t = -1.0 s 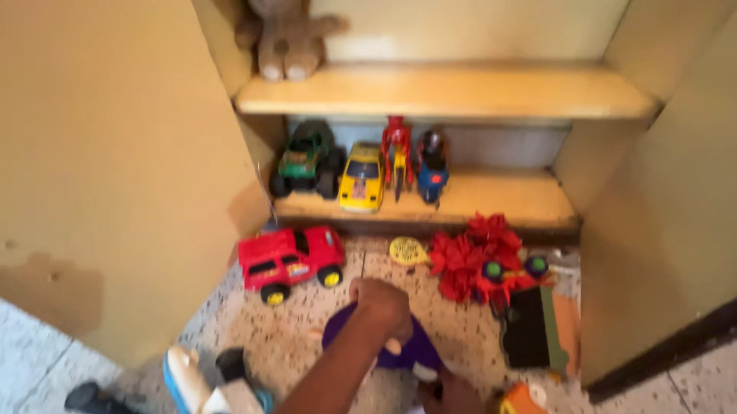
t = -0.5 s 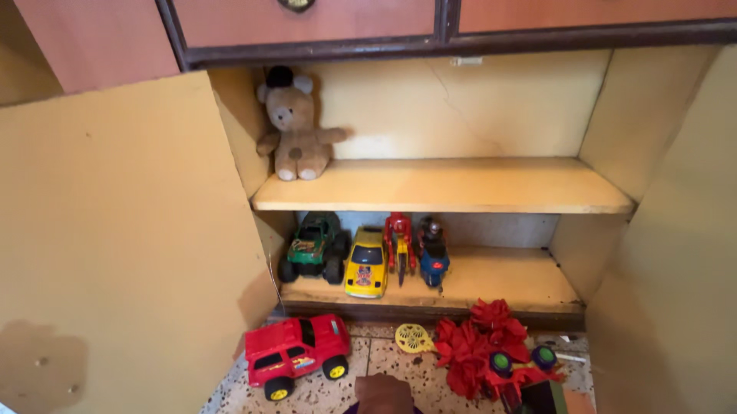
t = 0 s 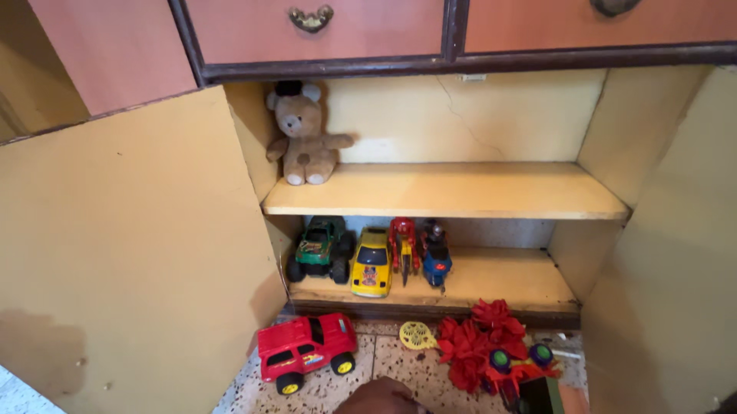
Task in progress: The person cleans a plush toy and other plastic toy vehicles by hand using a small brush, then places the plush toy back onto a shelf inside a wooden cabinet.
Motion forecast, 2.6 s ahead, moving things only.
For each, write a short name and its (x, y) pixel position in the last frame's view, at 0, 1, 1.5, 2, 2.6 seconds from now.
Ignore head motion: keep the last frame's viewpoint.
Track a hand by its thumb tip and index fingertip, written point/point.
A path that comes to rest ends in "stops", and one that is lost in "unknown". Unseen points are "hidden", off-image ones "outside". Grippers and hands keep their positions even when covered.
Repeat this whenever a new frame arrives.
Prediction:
purple plush monkey: hidden (394, 254) (389, 178) (388, 156) (381, 147)
left hand: (391, 405)/(388, 389) (369, 280)/(352, 240) (368, 206)/(351, 193) (362, 193)/(351, 193) (365, 191)/(345, 185)
right hand: (443, 311)/(447, 285) (420, 281)/(424, 272) (409, 195)/(422, 192) (402, 174)/(418, 178) (395, 181)/(411, 163)

